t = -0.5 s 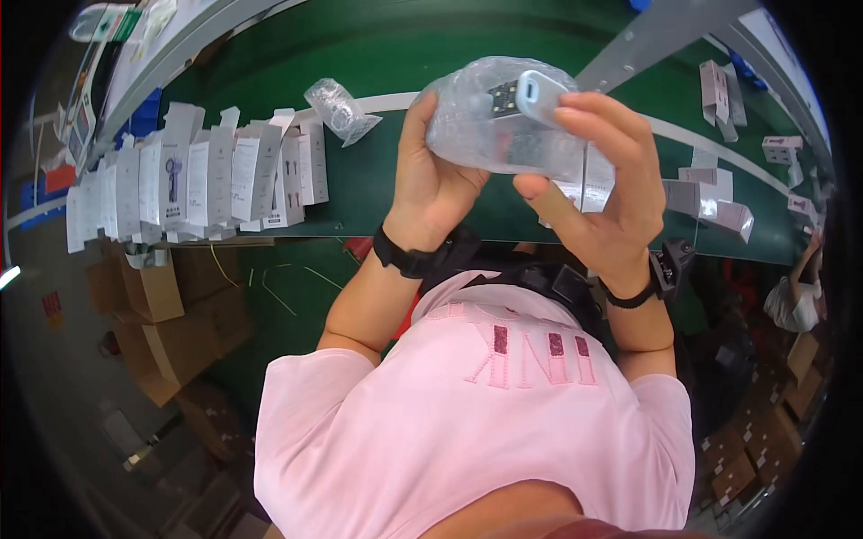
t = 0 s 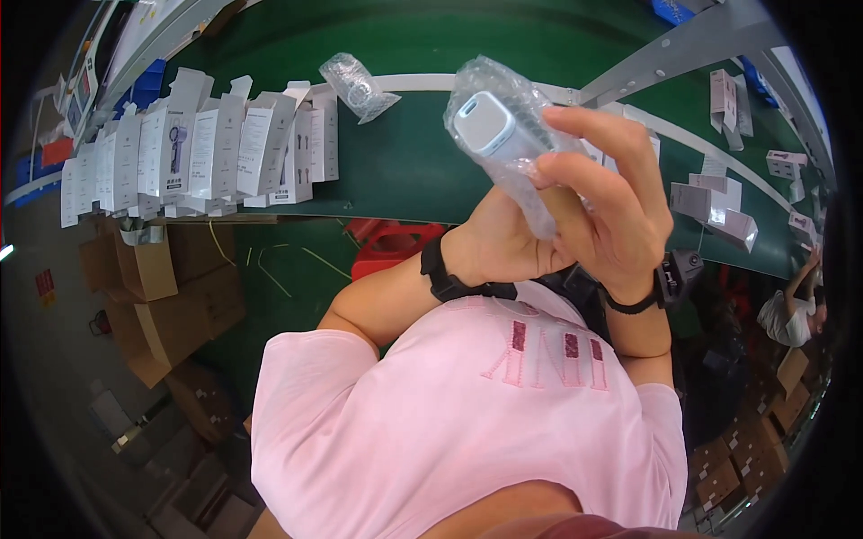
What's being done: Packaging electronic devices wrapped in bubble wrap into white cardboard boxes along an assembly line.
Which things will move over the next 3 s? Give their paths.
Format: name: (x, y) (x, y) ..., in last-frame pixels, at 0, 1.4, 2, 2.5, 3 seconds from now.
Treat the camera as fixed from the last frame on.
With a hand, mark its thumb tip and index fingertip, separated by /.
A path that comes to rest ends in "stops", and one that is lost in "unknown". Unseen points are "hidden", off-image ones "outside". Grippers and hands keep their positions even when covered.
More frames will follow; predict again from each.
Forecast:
light blue device in bubble wrap: (504, 135) (645, 217) (584, 150) (478, 154) (391, 166)
white cardboard box: hidden (492, 183) (514, 227) (475, 205) (393, 187)
small bagged cable: hidden (503, 147) (503, 147) (503, 147) (514, 162)
left hand: (538, 151)/(576, 167) (506, 142)/(521, 165) (512, 161)/(524, 168) (437, 180)/(450, 148) (355, 153)/(372, 132)
right hand: (538, 174)/(554, 159) (688, 182)/(676, 171) (653, 109)/(630, 93) (476, 197)/(467, 180) (514, 152)/(513, 135)

